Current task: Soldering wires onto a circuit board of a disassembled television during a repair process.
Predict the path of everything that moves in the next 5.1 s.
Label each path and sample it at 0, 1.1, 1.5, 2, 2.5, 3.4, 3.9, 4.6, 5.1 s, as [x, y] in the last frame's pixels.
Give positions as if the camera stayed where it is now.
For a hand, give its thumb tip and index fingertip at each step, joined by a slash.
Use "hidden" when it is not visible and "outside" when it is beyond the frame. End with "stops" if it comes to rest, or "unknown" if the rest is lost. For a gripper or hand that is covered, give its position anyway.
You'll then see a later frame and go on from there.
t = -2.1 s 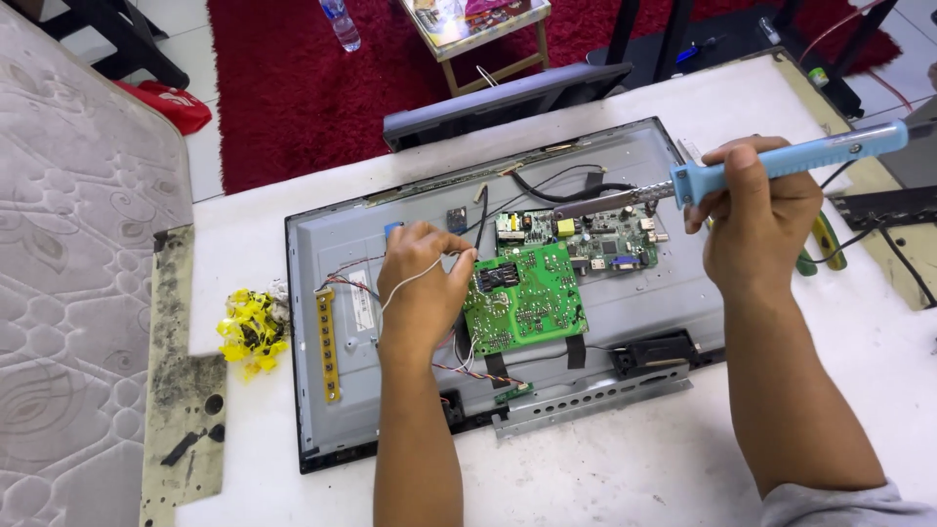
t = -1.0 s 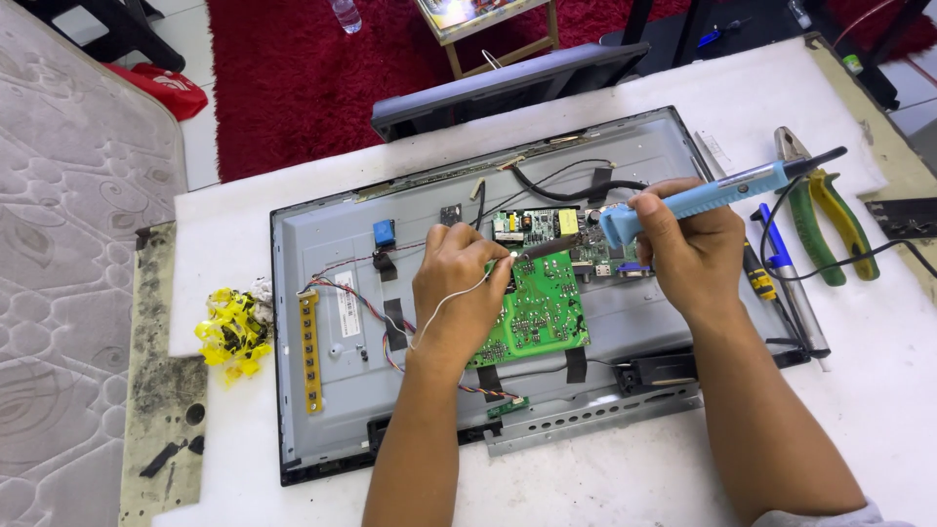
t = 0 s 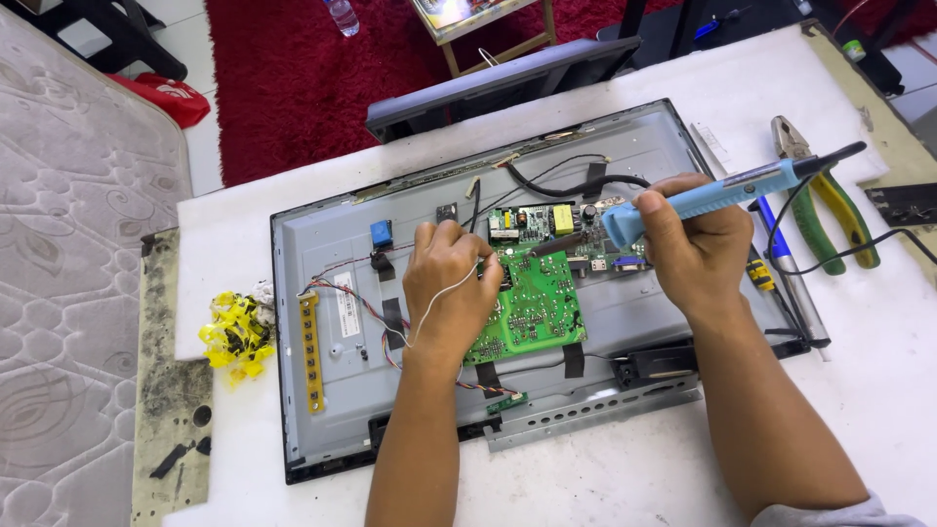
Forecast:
light blue soldering iron: [674, 208] [674, 206] [661, 213] [657, 212] [656, 217] [642, 249] [656, 230] [646, 238] [650, 238]
left hand: [486, 262]/[486, 261] [494, 274]/[491, 272] [495, 274]/[495, 270] [497, 269]/[497, 265] [495, 269]/[493, 266] [497, 277]/[495, 277] stops
right hand: [648, 190]/[641, 200] [654, 186]/[643, 197] [640, 194]/[628, 206] [635, 195]/[630, 203] [635, 199]/[626, 207] [596, 235]/[612, 235] [620, 217]/[629, 221] [611, 222]/[617, 225] [618, 221]/[622, 228]

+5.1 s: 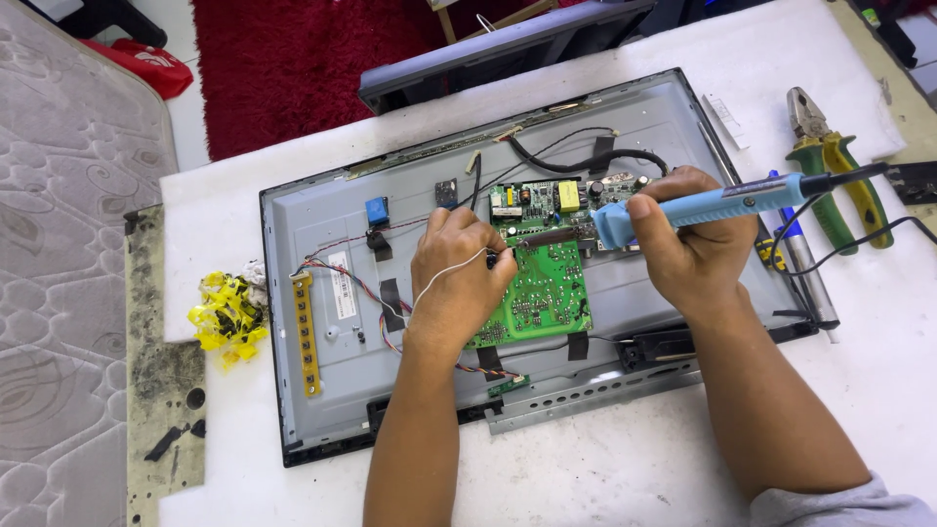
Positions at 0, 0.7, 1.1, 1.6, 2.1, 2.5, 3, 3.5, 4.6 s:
light blue soldering iron: [665, 215] [683, 209] [672, 215] [666, 221] [669, 223] [678, 220] [672, 228] [671, 228] [702, 218]
thin white wire: [438, 274] [438, 273] [441, 273] [441, 273] [446, 276] [441, 274] [441, 274] [445, 276] [474, 287]
left hand: [502, 258]/[500, 257] [503, 253]/[499, 254] [506, 253]/[501, 257] [507, 260]/[506, 262] [506, 258]/[504, 257] [511, 257]/[503, 260] [508, 254]/[501, 260] [515, 255]/[509, 259] [539, 262]/[532, 263]
right hand: [631, 197]/[635, 205] [656, 191]/[654, 211] [643, 197]/[647, 211] [627, 202]/[635, 209] [632, 203]/[639, 214] [645, 201]/[651, 212] [637, 209]/[645, 218] [638, 211]/[648, 222] [668, 201]/[679, 229]

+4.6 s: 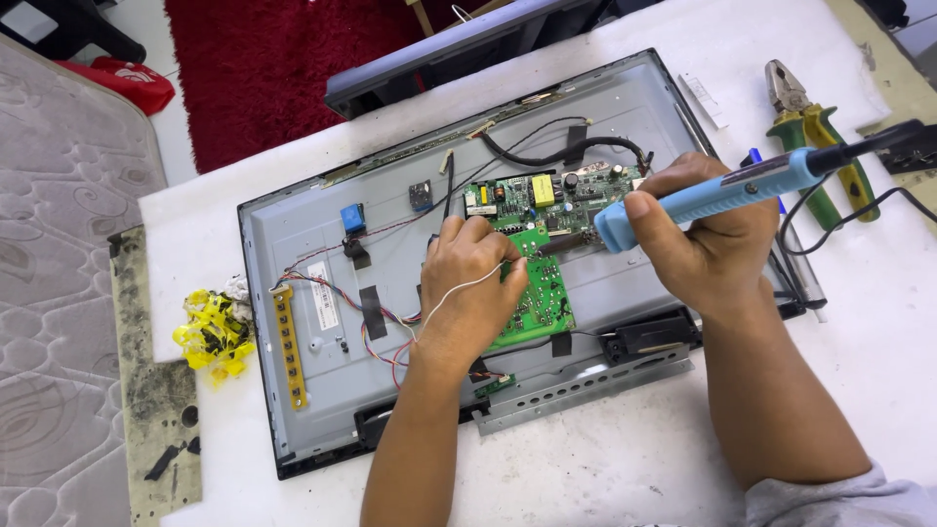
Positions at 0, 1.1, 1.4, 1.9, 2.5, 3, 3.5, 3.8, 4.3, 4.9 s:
light blue soldering iron: [668, 209] [686, 211] [666, 221] [664, 221] [664, 229] [665, 223] [670, 225] [675, 222] [642, 165] [646, 191]
thin white wire: [452, 290] [454, 296] [464, 297] [464, 298] [466, 297] [459, 296] [472, 302] [453, 296] [407, 302] [441, 330]
left hand: [517, 260]/[509, 262] [511, 259]/[508, 261] [524, 258]/[518, 259] [522, 258]/[517, 261] [527, 259]/[520, 261] [511, 254]/[509, 257] [525, 251]/[517, 258] [510, 250]/[505, 251] [478, 286]/[477, 284] [498, 291]/[495, 293]
right hand: [632, 193]/[646, 222] [648, 193]/[661, 207] [628, 205]/[640, 212] [625, 205]/[639, 214] [623, 214]/[638, 222] [626, 208]/[643, 215] [632, 208]/[649, 217] [637, 201]/[648, 213] [619, 148]/[607, 186] [622, 174]/[612, 201]

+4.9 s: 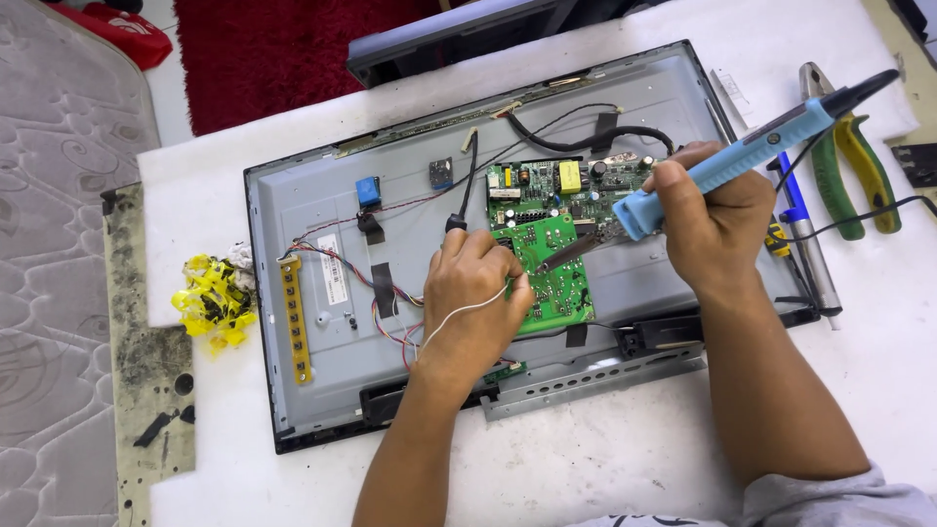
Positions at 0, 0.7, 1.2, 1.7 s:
light blue soldering iron: [685, 183] [684, 199] [696, 199] [684, 206]
thin white wire: [455, 312] [450, 305] [444, 308] [431, 307]
left hand: [517, 276]/[514, 278] [514, 273]/[511, 275] [496, 270]/[494, 274] [495, 272]/[492, 277]
right hand: [662, 164]/[646, 192] [662, 179]/[648, 207] [671, 180]/[664, 200] [660, 187]/[651, 209]

